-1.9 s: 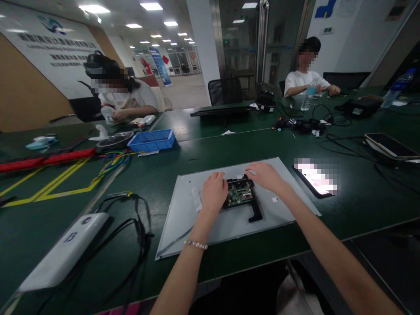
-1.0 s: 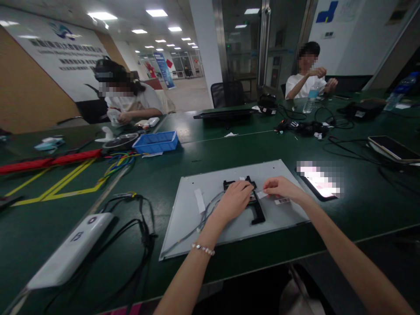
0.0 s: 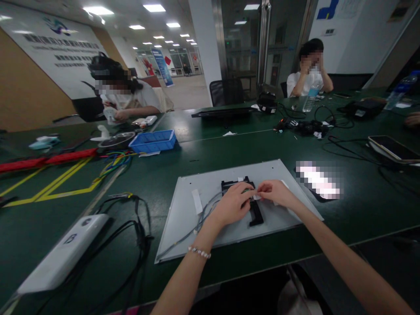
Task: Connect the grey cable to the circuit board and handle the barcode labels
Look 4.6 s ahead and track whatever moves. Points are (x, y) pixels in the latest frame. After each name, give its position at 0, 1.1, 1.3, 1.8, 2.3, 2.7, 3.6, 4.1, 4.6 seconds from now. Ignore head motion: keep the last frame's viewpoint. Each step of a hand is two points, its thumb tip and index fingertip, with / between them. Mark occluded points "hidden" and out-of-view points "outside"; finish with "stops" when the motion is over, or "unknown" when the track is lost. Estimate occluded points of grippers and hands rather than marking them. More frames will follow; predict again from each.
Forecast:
long white tape strip: (197, 201) (197, 201) (198, 204) (202, 200) (206, 216) (204, 215) (206, 218) (200, 212) (190, 214)
left hand: (248, 202)/(259, 196) (197, 186)/(200, 179) (196, 195)/(198, 188) (193, 191)/(195, 191) (201, 204)/(202, 205) (197, 204)/(198, 197) (201, 216)/(204, 211) (212, 225)/(214, 218) (194, 208)/(196, 208)
right hand: (259, 195)/(258, 194) (265, 184)/(262, 187) (263, 186)/(261, 189) (262, 188)/(258, 188) (226, 238)/(219, 217) (205, 262)/(203, 234) (219, 238)/(211, 233) (234, 220)/(226, 219) (236, 218)/(228, 219)

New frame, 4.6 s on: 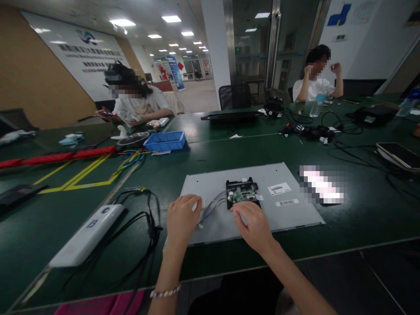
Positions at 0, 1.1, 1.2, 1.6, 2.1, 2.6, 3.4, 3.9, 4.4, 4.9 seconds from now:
long white tape strip: (198, 205) (201, 196) (202, 195) (202, 194) (202, 188) stops
small white tape piece: (259, 198) (259, 197) (260, 196) (276, 189) (275, 189) (275, 188) (273, 188) (273, 188) hidden hidden
small white tape piece: (244, 179) (244, 179) (244, 179) (244, 179) (245, 178) (243, 175) (239, 171) stops
left hand: (201, 202)/(202, 202) (201, 205)/(203, 203) (201, 205)/(203, 205) (204, 204)/(205, 202) (241, 182)/(241, 182) (242, 171)/(243, 173) (236, 195)/(233, 172) (231, 208)/(233, 176) stops
right hand: (238, 213)/(230, 213) (263, 200)/(262, 196) (263, 198)/(263, 196) (280, 186)/(279, 185) (280, 183)/(277, 183) (281, 183)/(277, 183) (274, 189)/(270, 182) (277, 187)/(272, 183) (257, 175)/(254, 172) (241, 173)/(240, 175)

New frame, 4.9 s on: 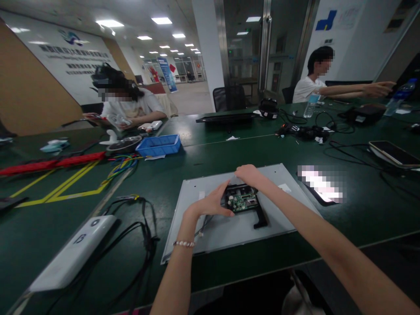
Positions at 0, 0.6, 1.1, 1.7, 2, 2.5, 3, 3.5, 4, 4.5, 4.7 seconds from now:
small white tape piece: (235, 175) (260, 177) (258, 177) (260, 176) (258, 177) (246, 176) hidden hidden hidden hidden hidden
left hand: (232, 216)/(230, 181) (232, 216)/(229, 181) (233, 215)/(229, 181) (232, 215)/(229, 182) (232, 215)/(230, 181) (232, 215)/(229, 181) (233, 216)/(231, 180) (232, 215)/(229, 179) (239, 216)/(234, 178) (251, 218)/(257, 190) (251, 218)/(256, 190)
right hand: (240, 176)/(239, 178) (268, 179)/(261, 177) (262, 180)/(259, 179) (262, 177)/(259, 177) (262, 179)/(257, 178) (246, 177)/(243, 177) (235, 184)/(231, 185) (236, 186)/(232, 186) (261, 179)/(257, 176) (278, 193)/(273, 189) (276, 193)/(274, 193)

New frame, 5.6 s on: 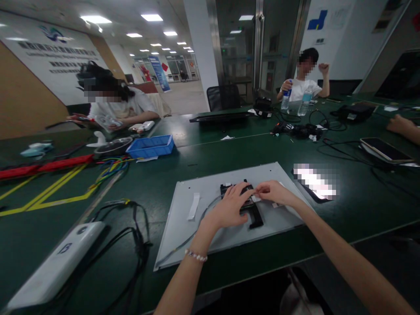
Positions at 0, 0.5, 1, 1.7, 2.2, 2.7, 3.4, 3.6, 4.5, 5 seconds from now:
long white tape strip: (194, 207) (194, 207) (194, 207) (194, 207) (198, 206) (205, 220) (208, 225) (207, 227) (201, 214) (205, 210)
left hand: (244, 216)/(257, 193) (244, 215)/(258, 198) (244, 214)/(257, 200) (206, 189)/(208, 181) (196, 196)/(196, 197) (201, 207)/(201, 208) (205, 226)/(207, 218) (204, 228)/(205, 213) (211, 231)/(212, 221) (201, 227)/(204, 222)
right hand: (258, 197)/(254, 196) (258, 198)/(252, 194) (260, 199)/(254, 198) (262, 193)/(257, 194) (263, 192)/(258, 192) (262, 188)/(255, 187) (229, 233)/(218, 223) (219, 249)/(210, 238) (266, 198)/(261, 195) (259, 202)/(253, 194)

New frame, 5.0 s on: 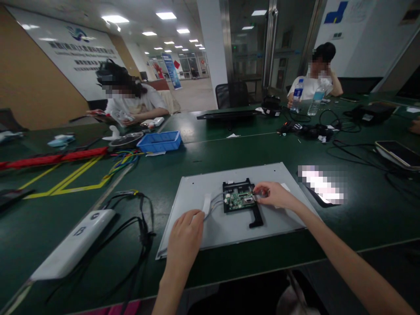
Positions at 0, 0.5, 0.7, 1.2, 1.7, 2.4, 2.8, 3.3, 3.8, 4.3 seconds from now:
long white tape strip: (206, 206) (193, 202) stops
small white tape piece: (255, 196) (270, 189) stops
small white tape piece: (230, 182) (230, 182) (230, 182) (230, 182) (230, 182) (230, 182) (230, 182) (230, 179) (248, 180) (264, 181)
left hand: (201, 221)/(205, 217) (196, 217)/(198, 215) (208, 208)/(210, 205) (232, 183)/(231, 186) (233, 177)/(232, 179) (225, 185)/(228, 180) stops
right hand: (260, 201)/(254, 193) (270, 192)/(268, 188) (275, 188)/(272, 184) (275, 183)/(271, 183) (276, 183)/(272, 183) (270, 192)/(265, 187) (270, 189)/(267, 187) (236, 179)/(235, 177) (239, 174)/(241, 176) (272, 183)/(270, 181)

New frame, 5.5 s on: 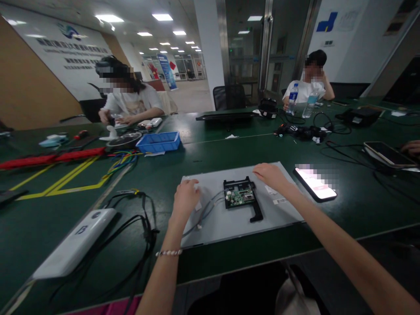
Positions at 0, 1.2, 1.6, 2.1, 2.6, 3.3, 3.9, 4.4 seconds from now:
small white tape piece: (270, 191) (270, 191) (270, 189) (267, 192) (257, 193) stops
left hand: (198, 189)/(200, 182) (241, 185)/(245, 180) (240, 185)/(244, 177) (238, 182)/(246, 176) (249, 196)/(260, 195) (251, 198)/(259, 198) (248, 195)/(260, 195) (195, 190)/(194, 181)
right hand: (257, 174)/(254, 174) (270, 182)/(265, 177) (275, 190)/(270, 189) (271, 190)/(266, 189) (260, 193)/(257, 192) (262, 194)/(257, 193) (269, 190)/(264, 189) (269, 191)/(263, 190)

